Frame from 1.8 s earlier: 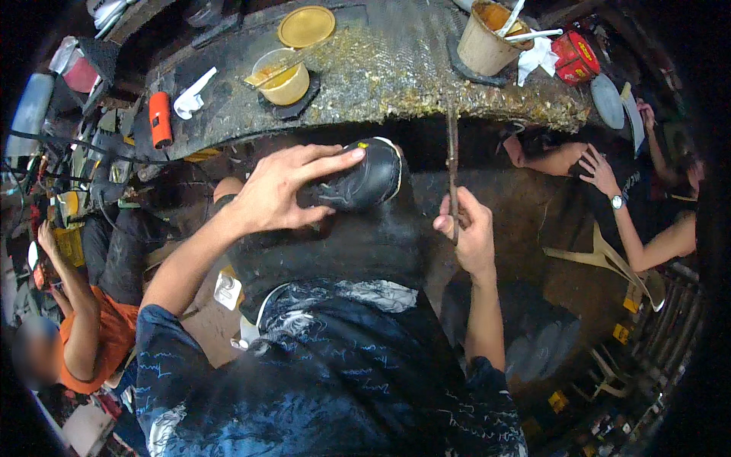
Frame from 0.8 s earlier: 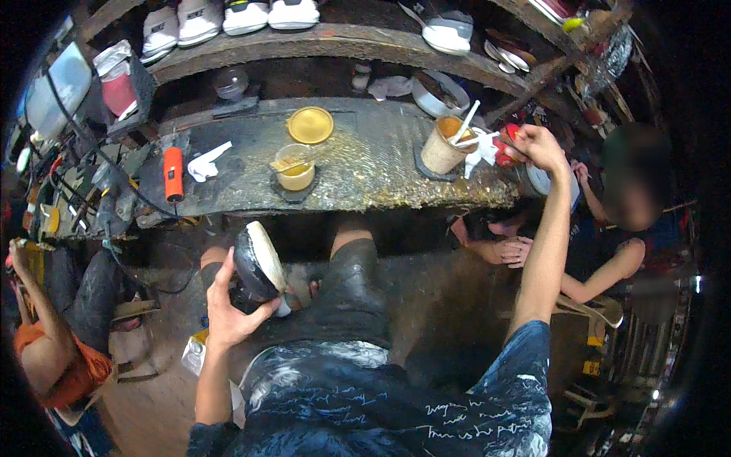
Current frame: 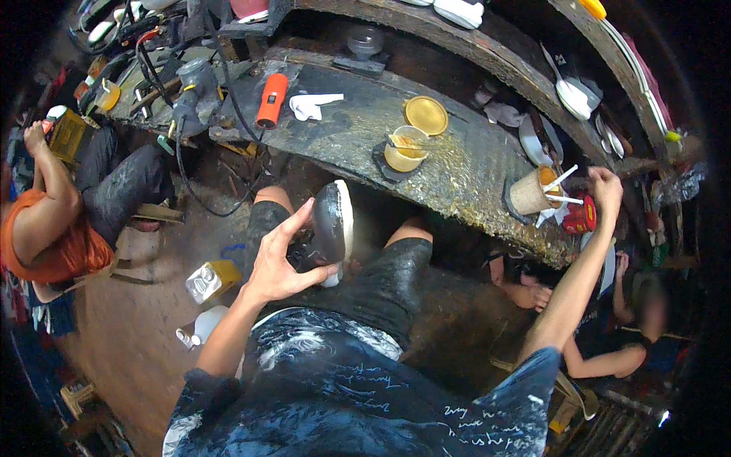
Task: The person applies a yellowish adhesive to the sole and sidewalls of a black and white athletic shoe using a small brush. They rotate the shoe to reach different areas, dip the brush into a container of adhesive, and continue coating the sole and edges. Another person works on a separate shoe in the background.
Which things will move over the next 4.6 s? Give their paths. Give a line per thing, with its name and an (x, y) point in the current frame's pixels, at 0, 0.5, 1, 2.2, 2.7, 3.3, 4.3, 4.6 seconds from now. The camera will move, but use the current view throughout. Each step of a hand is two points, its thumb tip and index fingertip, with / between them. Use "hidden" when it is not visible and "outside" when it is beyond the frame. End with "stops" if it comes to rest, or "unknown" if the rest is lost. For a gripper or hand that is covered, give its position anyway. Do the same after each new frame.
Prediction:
black and white athletic shoe: (328, 226) (327, 223) (309, 214) (309, 226) (318, 231) (324, 231) (336, 235) (342, 236)
small flat glue brush: (405, 142) (423, 139) (431, 133) (388, 234) (404, 232) (411, 246) (425, 252) (429, 251)
left hand: (331, 270)/(313, 200) (327, 264)/(309, 202) (306, 256)/(289, 202) (312, 249)/(305, 224) (318, 257)/(313, 220) (319, 254)/(325, 233) (311, 249)/(335, 239) (311, 255)/(338, 234)
right hand: (589, 168)/(587, 167) (446, 131)/(443, 140) (452, 128)/(456, 141) (442, 209)/(429, 210) (445, 229)/(448, 220) (438, 248)/(448, 240) (454, 251)/(462, 242) (458, 251)/(466, 241)

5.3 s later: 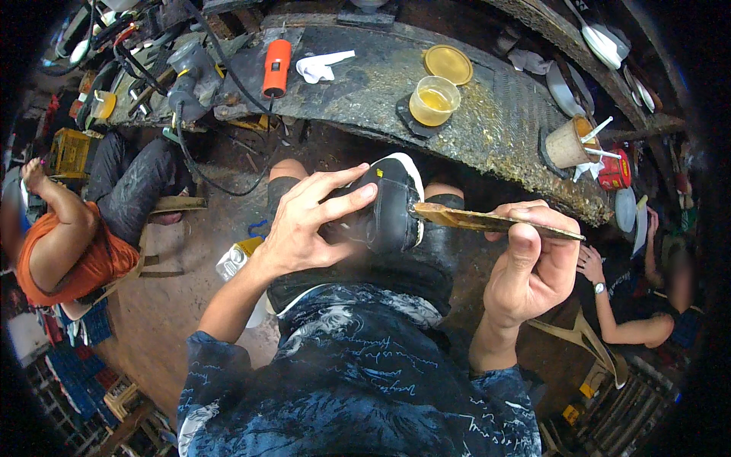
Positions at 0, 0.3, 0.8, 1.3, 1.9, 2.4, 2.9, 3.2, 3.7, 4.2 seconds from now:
black and white athletic shoe: (383, 206) (387, 205) (391, 201) (393, 196) (360, 188) (361, 204) (365, 204) (366, 210) (370, 213) (365, 205)
small flat glue brush: (493, 223) (497, 225) (495, 233) (507, 183) (448, 144) (440, 128) (424, 168) (439, 162) (441, 140) (391, 213)
left hand: (355, 237)/(379, 189) (358, 239)/(381, 184) (364, 240)/(383, 176) (372, 249)/(379, 165) (331, 229)/(356, 152) (323, 246)/(359, 170) (324, 233)/(359, 166) (324, 243)/(359, 173) (334, 251)/(366, 171) (328, 236)/(359, 169)
right hand: (517, 228)/(526, 210) (521, 235)/(527, 215) (519, 234)/(528, 217) (532, 188)/(536, 176) (465, 144)/(470, 134) (433, 137)/(465, 121) (415, 173)/(439, 159) (433, 172)/(460, 155) (429, 144)/(453, 126) (400, 230)/(417, 226)

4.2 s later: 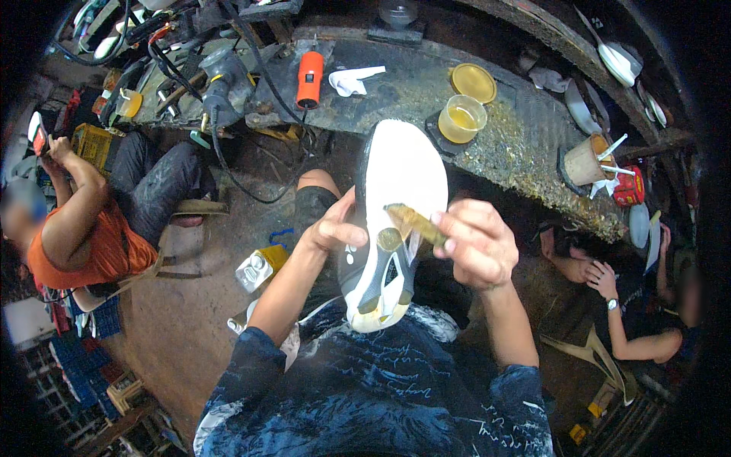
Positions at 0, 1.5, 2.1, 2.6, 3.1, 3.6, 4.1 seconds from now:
black and white athletic shoe: (394, 217) (569, 35) (536, 15) (540, 14) (583, 25) stops
black and white athletic shoe: (620, 62) (620, 62) (620, 62) (632, 71) (629, 236) (439, 209) (254, 169)
small flat glue brush: (423, 225) (625, 271) (653, 96) (658, 106) (655, 301) (621, 239) (541, 155)
left hand: (358, 245)/(388, 183) outside/(555, 2) outside outside (585, 240)/(644, 192) (436, 318)/(482, 196) (240, 237)/(277, 119)
right hand: (430, 242)/(448, 238) (625, 284)/(628, 266) (599, 62)/(649, 89) (613, 73)/(651, 101) (603, 301)/(640, 308) (580, 310)/(556, 239) (533, 155)/(533, 138)

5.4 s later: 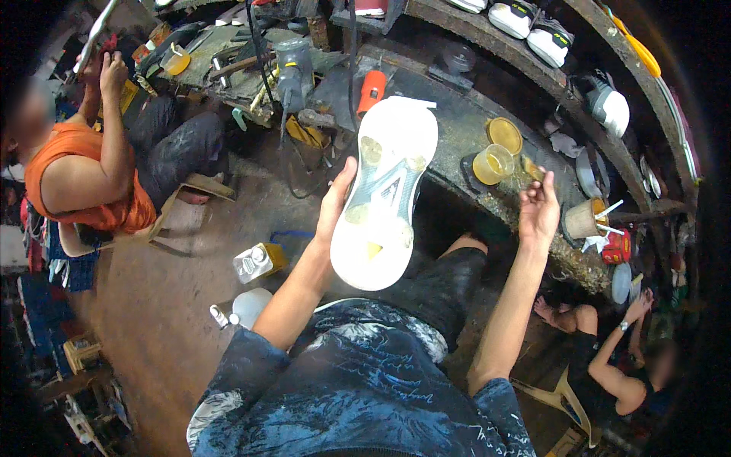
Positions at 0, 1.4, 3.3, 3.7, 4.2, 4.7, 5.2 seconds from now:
black and white athletic shoe: (384, 192) (326, 160) (286, 190) (293, 186) (303, 177) (344, 155) (358, 154)
small flat glue brush: (533, 171) (498, 277) (491, 289) (492, 292) (492, 287) (493, 277) (495, 277)
left hand: (348, 158)/(391, 161) (322, 223)/(322, 171) (311, 233)/(322, 189) (317, 233)/(324, 188) (324, 231)/(323, 184) (341, 222)/(317, 173) (355, 208)/(304, 157)
right hand: (547, 174)/(534, 169) (503, 275)/(511, 268) (486, 287)/(502, 278) (480, 291)/(500, 281) (475, 288)/(503, 277) (481, 277)/(500, 269) (483, 276)/(502, 269)

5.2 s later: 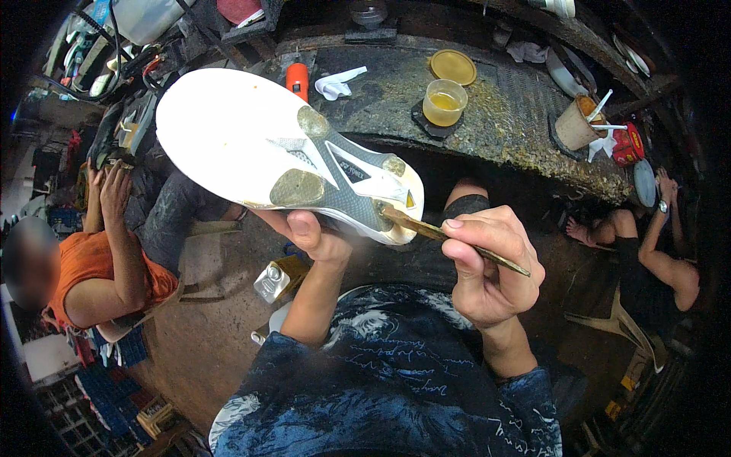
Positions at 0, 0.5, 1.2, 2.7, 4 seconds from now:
black and white athletic shoe: (286, 158) (295, 151) (274, 165) (344, 141) (538, 103)
small flat glue brush: (451, 240) (454, 242) (471, 230) (463, 199) (620, 285)
left hand: (290, 214)/(242, 181) (299, 197)/(251, 158) (340, 165)/(276, 129) (310, 125)/(323, 105) (538, 78)/(514, 66)
right hand: (437, 243)/(455, 228) (440, 247)/(457, 234) (483, 241)/(483, 218) (484, 204)/(478, 184) (635, 304)/(631, 279)

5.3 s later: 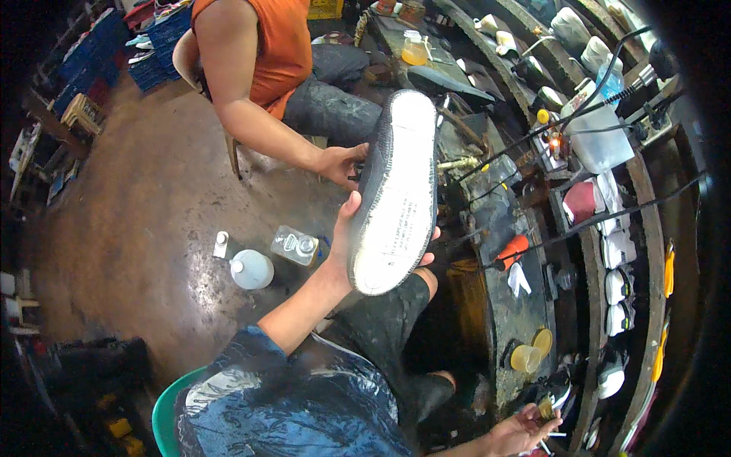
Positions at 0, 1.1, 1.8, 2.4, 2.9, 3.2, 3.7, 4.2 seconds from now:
small flat glue brush: (546, 412) (531, 422) (530, 421) (527, 423) (520, 426) (523, 421) (521, 423) (515, 431)
black knit sneaker with white sole: (394, 192) (434, 255) (432, 256) (430, 267) (442, 279) (438, 284) (442, 301) (466, 315)
left hand: (347, 188)/(421, 192) (400, 256)/(430, 274) (410, 265)/(425, 270) (409, 273)/(424, 279) (411, 297)/(434, 293) (403, 310)/(420, 288) (395, 316)/(415, 314) (439, 307)/(450, 312)
right hand: (556, 426)/(558, 412) (543, 434)/(541, 418) (541, 430)/(537, 415) (535, 433)/(534, 418) (531, 437)/(530, 422) (532, 431)/(531, 416) (529, 434)/(528, 417) (523, 448)/(526, 429)

